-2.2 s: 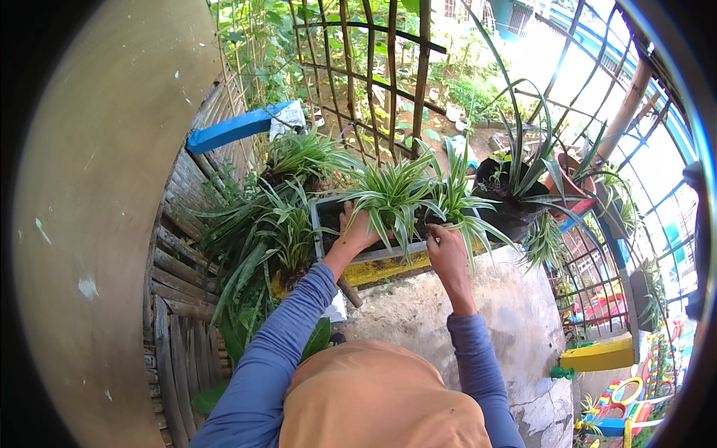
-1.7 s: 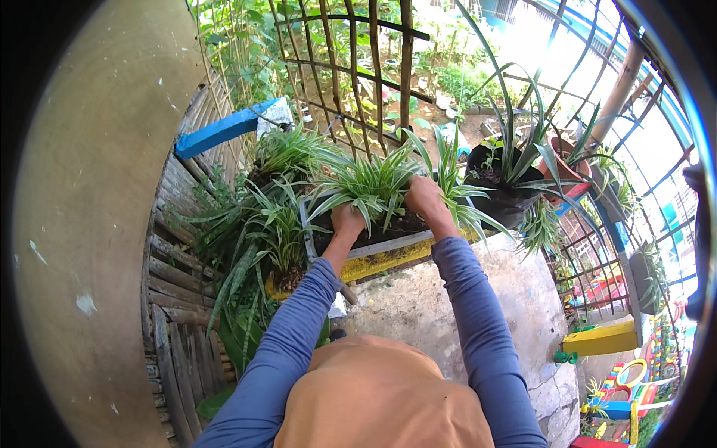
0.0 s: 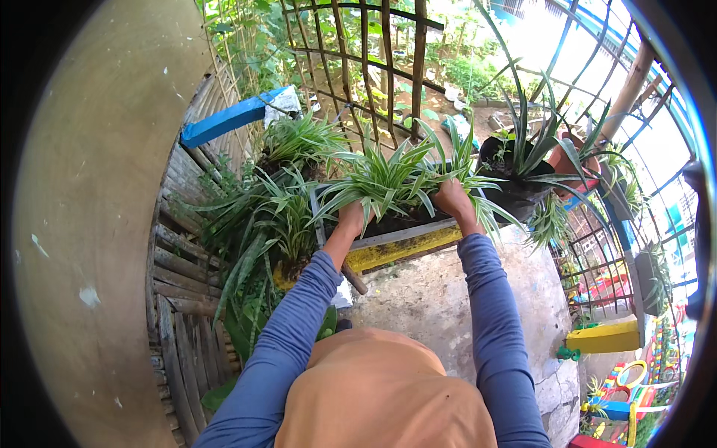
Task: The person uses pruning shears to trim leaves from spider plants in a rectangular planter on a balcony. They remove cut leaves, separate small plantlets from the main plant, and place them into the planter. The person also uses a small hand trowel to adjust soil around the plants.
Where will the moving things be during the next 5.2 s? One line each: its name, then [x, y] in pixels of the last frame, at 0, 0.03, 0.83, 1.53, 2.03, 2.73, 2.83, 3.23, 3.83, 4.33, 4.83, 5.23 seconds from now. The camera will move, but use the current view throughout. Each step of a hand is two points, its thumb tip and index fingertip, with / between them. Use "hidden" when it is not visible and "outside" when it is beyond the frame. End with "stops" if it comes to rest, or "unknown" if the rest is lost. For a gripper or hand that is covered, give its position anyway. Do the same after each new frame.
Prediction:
striped spider plant clump with root ball: [298, 141] [298, 141] [298, 141] [298, 141] [298, 141] [298, 141] [298, 141] [298, 141] [299, 140] [299, 127] [263, 103] [293, 89]
left hand: [376, 194]/[372, 186] [376, 193]/[373, 185] [407, 215]/[407, 208] [448, 229]/[447, 207] [386, 270]/[383, 225] [283, 257]/[278, 252] [291, 262]/[284, 256] [243, 177]/[237, 173] [282, 157]/[279, 147] [276, 147]/[270, 137] [258, 132]/[262, 125] [290, 126]/[294, 118]
right hand: [433, 192]/[435, 186] [432, 190]/[434, 184] [450, 212]/[443, 210] [458, 221]/[440, 218] [375, 223]/[374, 191] [301, 244]/[298, 237] [320, 262]/[319, 257] [326, 261]/[324, 255] [357, 281]/[357, 275] [350, 281]/[351, 276] [326, 252]/[323, 245] [313, 137]/[317, 130]

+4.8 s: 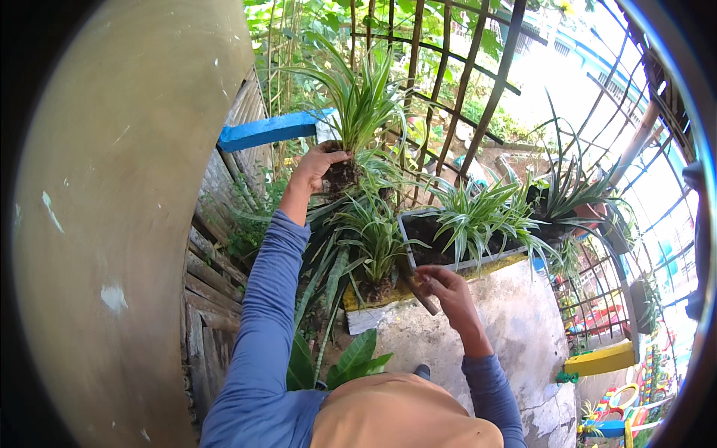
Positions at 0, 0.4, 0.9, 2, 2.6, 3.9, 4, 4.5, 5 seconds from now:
striped spider plant clump with root ball: [353, 125] [401, 122] [416, 140] [401, 155] [406, 157] [529, 207] [534, 215] [539, 227] [532, 231]
left hand: [347, 154]/[348, 147] [399, 157]/[400, 150] [420, 179]/[418, 171] [402, 197]/[400, 185] [408, 199]/[409, 188] [543, 232]/[547, 232] [553, 237]/[554, 236] [559, 243]/[558, 240] [549, 242]/[546, 237]
right hand: [425, 278]/[418, 272] [431, 174]/[424, 167] [450, 199]/[430, 201] [412, 194]/[410, 179] [421, 198]/[416, 181] [554, 257]/[567, 224] [573, 270]/[577, 245] [570, 273]/[574, 265] [551, 237]/[562, 225]

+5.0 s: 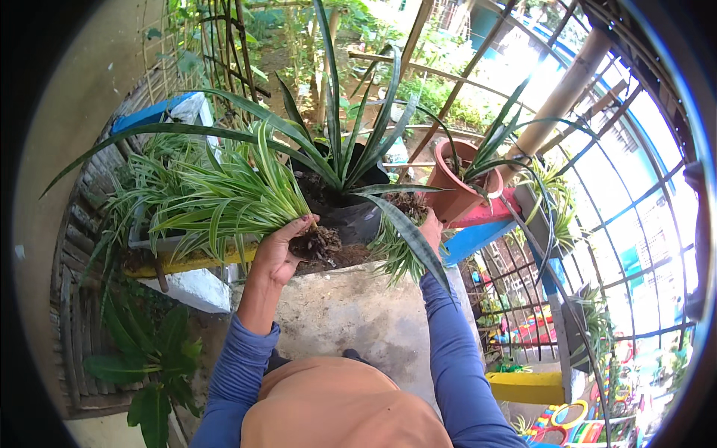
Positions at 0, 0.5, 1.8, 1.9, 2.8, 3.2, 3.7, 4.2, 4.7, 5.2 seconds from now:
striped spider plant clump with root ball: [260, 204] [265, 230] [250, 234] [251, 233] [263, 213] [265, 230] [141, 289] [51, 211] [94, 169] [110, 144]
metal pruning shears: hidden hidden [411, 209] [412, 211] [455, 297] [401, 354] [317, 389] [211, 354] [108, 254] [112, 189]
left hand: [302, 221]/[306, 214] [309, 239]/[310, 232] [295, 243]/[294, 237] [296, 241]/[295, 236] [308, 232]/[309, 227] [312, 264]/[315, 252] [189, 323]/[198, 294] [77, 217]/[76, 208] [114, 173]/[118, 169] [133, 135]/[140, 132]
right hand: [403, 222]/[431, 207] [410, 215]/[428, 202] [419, 206]/[423, 204] [419, 220]/[422, 216] [458, 307]/[452, 312] [418, 357]/[387, 351] [323, 403]/[299, 384] [212, 372]/[201, 349] [109, 271]/[108, 260] [108, 208]/[107, 197]

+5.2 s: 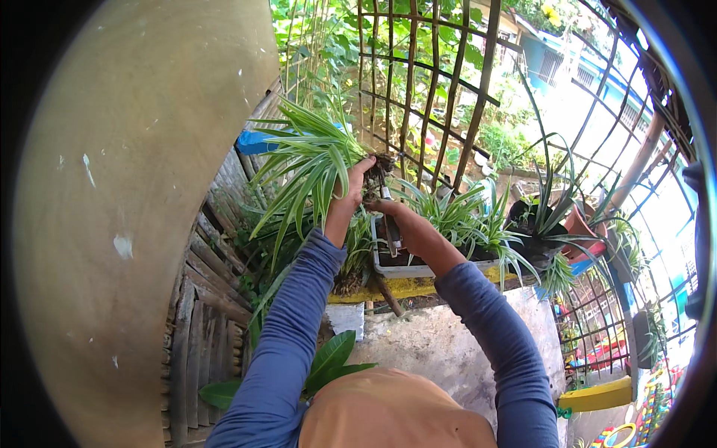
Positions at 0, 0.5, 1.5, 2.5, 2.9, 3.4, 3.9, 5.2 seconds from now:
striped spider plant clump with root ball: [325, 157] [335, 158] [347, 137] [365, 129] [358, 125] [358, 122] [362, 137] [361, 135]
metal pruning shears: [387, 209] [394, 195] [396, 187] [409, 186] [408, 182] [410, 183] [413, 179] [402, 175]
left hand: [373, 157]/[371, 156] [380, 154]/[371, 151] [384, 149]/[387, 151] [401, 149]/[401, 146] [398, 152]/[398, 142] [394, 150]/[395, 140] [389, 133]/[394, 133] [392, 134]/[396, 133]
right hand: [379, 228]/[369, 216] [383, 183]/[380, 193] [390, 174]/[386, 186] [405, 174]/[400, 187] [402, 173]/[395, 182] [403, 182]/[398, 187] [407, 172]/[403, 179] [406, 158]/[400, 164]

